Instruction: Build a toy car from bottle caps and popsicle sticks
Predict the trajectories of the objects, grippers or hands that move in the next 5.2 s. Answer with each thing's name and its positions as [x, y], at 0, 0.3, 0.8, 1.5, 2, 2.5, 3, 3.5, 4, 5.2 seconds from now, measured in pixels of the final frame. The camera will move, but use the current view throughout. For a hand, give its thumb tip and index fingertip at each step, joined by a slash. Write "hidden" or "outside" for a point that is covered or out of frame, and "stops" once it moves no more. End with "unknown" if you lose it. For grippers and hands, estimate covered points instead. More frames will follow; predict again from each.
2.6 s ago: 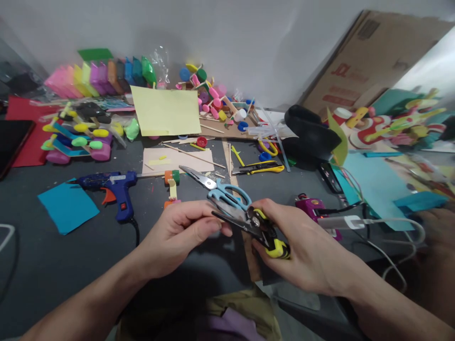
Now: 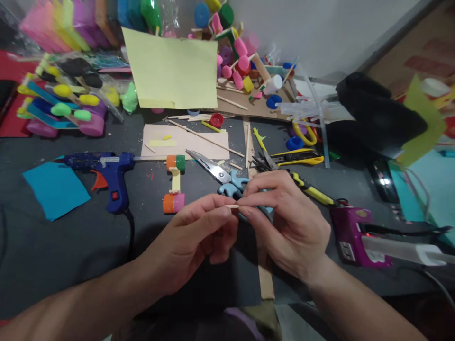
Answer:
longer wooden stick piece: [232, 207] [228, 207] [236, 214] [242, 220] [224, 226] [228, 219] [231, 225] [224, 230] [224, 230] [237, 225]
short wooden stick piece: hidden hidden hidden [201, 236] [211, 246] [223, 240] hidden hidden hidden hidden
left hand: [236, 204]/[241, 212] [235, 202]/[230, 217] [248, 218]/[236, 208] [207, 184]/[236, 196] [191, 168]/[255, 183] [197, 177]/[250, 191] [230, 220]/[241, 200] [221, 190]/[244, 198] [218, 185]/[246, 210] [240, 213]/[252, 228]
right hand: [243, 205]/[238, 209] [235, 215]/[236, 219] [231, 220]/[229, 204] [234, 228]/[231, 209] [221, 227]/[214, 215] [228, 219]/[218, 215] [230, 226]/[218, 217] [224, 232]/[206, 221] [223, 226]/[211, 225] [225, 232]/[228, 215]

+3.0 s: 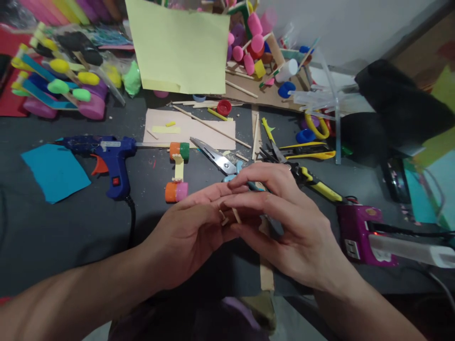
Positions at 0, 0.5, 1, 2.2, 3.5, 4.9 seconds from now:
short wooden stick piece: [223, 217] hidden hidden hidden [215, 186] [245, 209]
left hand: [236, 211]/[249, 190] [229, 178]/[254, 187] [227, 172]/[256, 201] [248, 204]/[260, 220] [215, 177]/[228, 185] [245, 213]/[247, 202]
right hand: [235, 218]/[224, 207] [229, 223]/[212, 211] [228, 217]/[216, 215] [230, 222]/[235, 205] [227, 210]/[218, 203] [251, 210]/[251, 218]

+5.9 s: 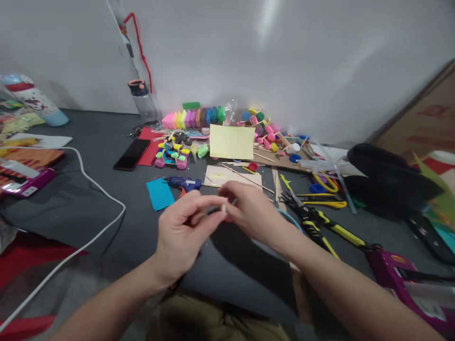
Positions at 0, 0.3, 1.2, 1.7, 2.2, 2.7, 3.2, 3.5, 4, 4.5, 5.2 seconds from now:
blue hot glue gun: [185, 185] [185, 184] [284, 180] [261, 190] [255, 194] [254, 194] [255, 193] [256, 193] [255, 193] [278, 194] [278, 202]
short wooden stick piece: [223, 207] [168, 211] [202, 185] [239, 211] [243, 215] [241, 217] [243, 215] [241, 216] [240, 215] [228, 207] [214, 190]
left hand: [222, 210]/[229, 201] [168, 215]/[169, 207] [204, 189]/[204, 180] [237, 215]/[242, 206] [240, 216]/[247, 211] [238, 220]/[250, 210] [238, 216]/[247, 212] [238, 218]/[241, 211] [236, 218]/[239, 213] [226, 210]/[226, 205] [216, 193]/[214, 187]
right hand: [218, 199]/[220, 201] [181, 198]/[187, 189] [268, 200]/[275, 201] [247, 207]/[252, 220] [245, 209]/[249, 221] [244, 210]/[253, 225] [245, 209]/[251, 221] [244, 210]/[248, 220] [241, 210]/[247, 222] [260, 203]/[255, 209] [269, 210]/[258, 216]

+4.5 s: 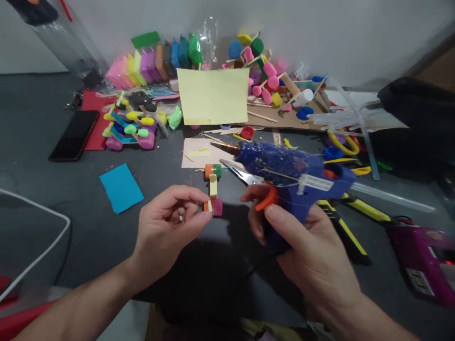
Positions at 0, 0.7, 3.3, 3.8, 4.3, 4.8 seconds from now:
blue hot glue gun: [291, 180] [294, 196] [285, 202] [283, 201] stops
short wooden stick piece: [210, 206] [183, 184] stops
left hand: [207, 210]/[206, 203] [187, 188]/[181, 179] stops
right hand: [260, 201]/[252, 207] [278, 215]/[257, 216] [265, 218]/[253, 238] [264, 218]/[265, 252] stops

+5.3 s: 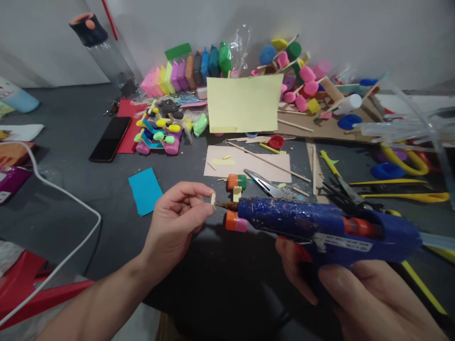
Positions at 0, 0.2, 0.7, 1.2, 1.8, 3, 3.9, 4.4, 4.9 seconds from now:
blue hot glue gun: [328, 234] [327, 234] [337, 222] [221, 197] [170, 193] [178, 197] stops
short wooden stick piece: [213, 199] [213, 198] [210, 196] [185, 247] [131, 255] [270, 251] stops
left hand: [214, 203]/[210, 193] [213, 202]/[209, 194] [214, 200]/[207, 193] [184, 255]/[178, 244] [128, 260]/[125, 253] [255, 246]/[267, 246] [261, 247]/[273, 244] stops
right hand: [308, 254]/[313, 300] [311, 250]/[309, 294] [324, 237]/[293, 242] [195, 218]/[201, 228] [152, 201]/[155, 215] [289, 268]/[287, 247] [283, 268]/[278, 251] [280, 264]/[276, 250] [279, 266]/[277, 251]

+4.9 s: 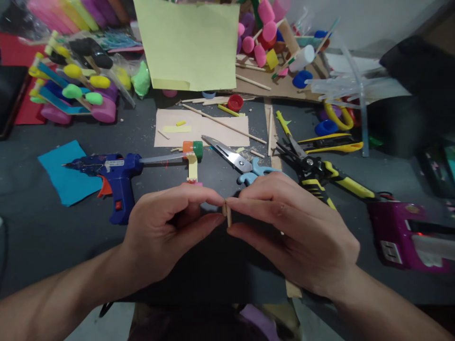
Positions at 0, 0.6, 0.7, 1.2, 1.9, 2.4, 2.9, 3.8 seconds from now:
longer wooden stick piece: [229, 217] [236, 217] [235, 217] [233, 219] [236, 214] [231, 210] [230, 207] hidden
short wooden stick piece: [225, 210] [230, 210] [229, 211] [228, 213] [231, 208] [227, 206] [226, 201] hidden
left hand: [215, 211]/[225, 204] [215, 206]/[225, 221] [219, 209]/[229, 221] [222, 214]/[228, 219] [229, 216]/[229, 216] [234, 213]/[227, 231] [234, 206]/[220, 227] unknown
right hand: [230, 226]/[226, 211] [234, 228]/[229, 209] [233, 227]/[231, 208] [232, 230]/[229, 211] [235, 225]/[235, 204] [230, 219]/[232, 204] [232, 215]/[231, 202] [120, 205]/[145, 201]

